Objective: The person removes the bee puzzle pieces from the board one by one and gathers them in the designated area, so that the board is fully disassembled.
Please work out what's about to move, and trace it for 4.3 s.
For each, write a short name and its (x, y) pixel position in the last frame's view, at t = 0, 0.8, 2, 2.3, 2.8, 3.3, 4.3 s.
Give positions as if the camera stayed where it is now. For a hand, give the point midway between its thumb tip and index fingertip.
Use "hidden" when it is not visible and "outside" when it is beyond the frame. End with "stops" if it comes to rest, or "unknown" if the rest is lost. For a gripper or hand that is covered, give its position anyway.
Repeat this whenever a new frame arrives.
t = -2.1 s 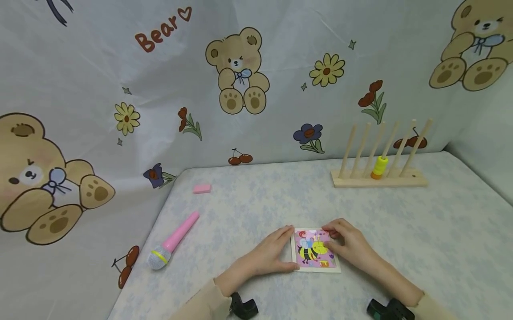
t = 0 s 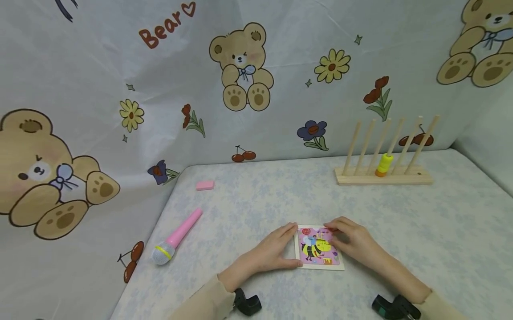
pink corner puzzle piece with red marking: (328, 234) (327, 234) (404, 219) (405, 222) stops
right hand: (331, 235) (333, 236) (415, 219) (415, 224) (381, 213) (332, 243) (332, 249)

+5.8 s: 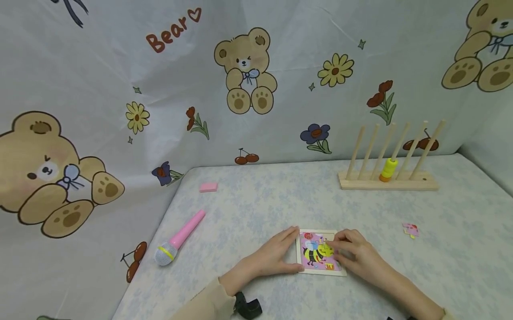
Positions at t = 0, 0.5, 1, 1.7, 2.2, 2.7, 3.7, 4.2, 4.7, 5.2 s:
yellow bee face puzzle piece: (329, 251) (329, 250) (336, 241) (415, 247) (414, 251) stops
right hand: (335, 252) (335, 251) (341, 242) (421, 248) (421, 254) (386, 232) (337, 255) (335, 263) stops

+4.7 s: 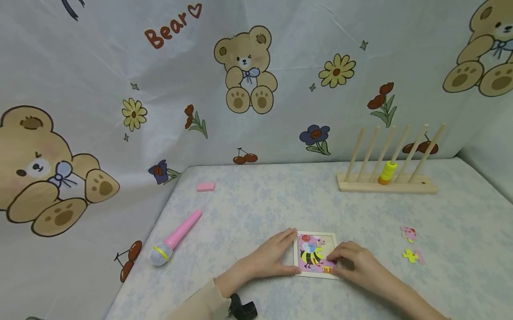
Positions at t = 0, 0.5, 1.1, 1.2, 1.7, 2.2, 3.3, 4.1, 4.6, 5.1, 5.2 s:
pink corner puzzle piece with orange label: (329, 267) (329, 266) (329, 266) (329, 267) (330, 267) (329, 267) (329, 264) (328, 265) (329, 265) (378, 254) (391, 256)
right hand: (332, 267) (332, 263) (331, 266) (330, 266) (330, 267) (331, 267) (332, 272) (332, 272) (332, 266) (381, 255) (393, 258)

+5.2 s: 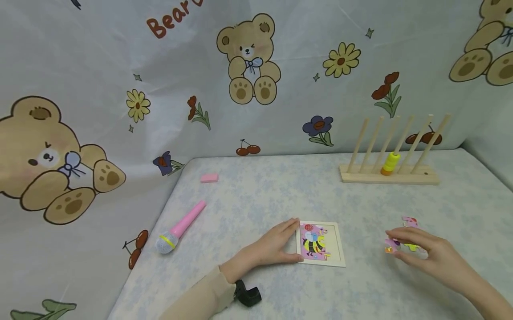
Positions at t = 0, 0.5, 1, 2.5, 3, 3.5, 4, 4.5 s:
pink corner puzzle piece with orange label: (392, 245) (417, 263) (421, 261) (423, 267) stops
right hand: (394, 247) (420, 264) (425, 262) (325, 229) stops

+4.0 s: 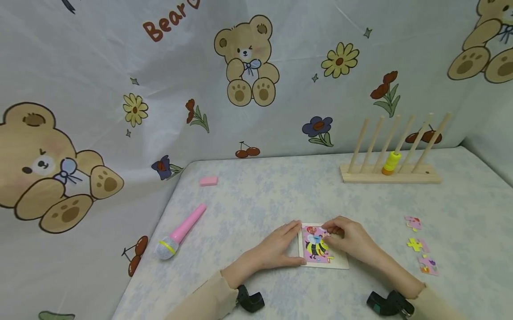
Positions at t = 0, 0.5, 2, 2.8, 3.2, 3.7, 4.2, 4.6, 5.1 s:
pink edge puzzle piece with antenna: (321, 231) (321, 231) (376, 209) stops
right hand: (327, 235) (328, 232) (386, 209) (350, 213) (323, 236) (328, 249) stops

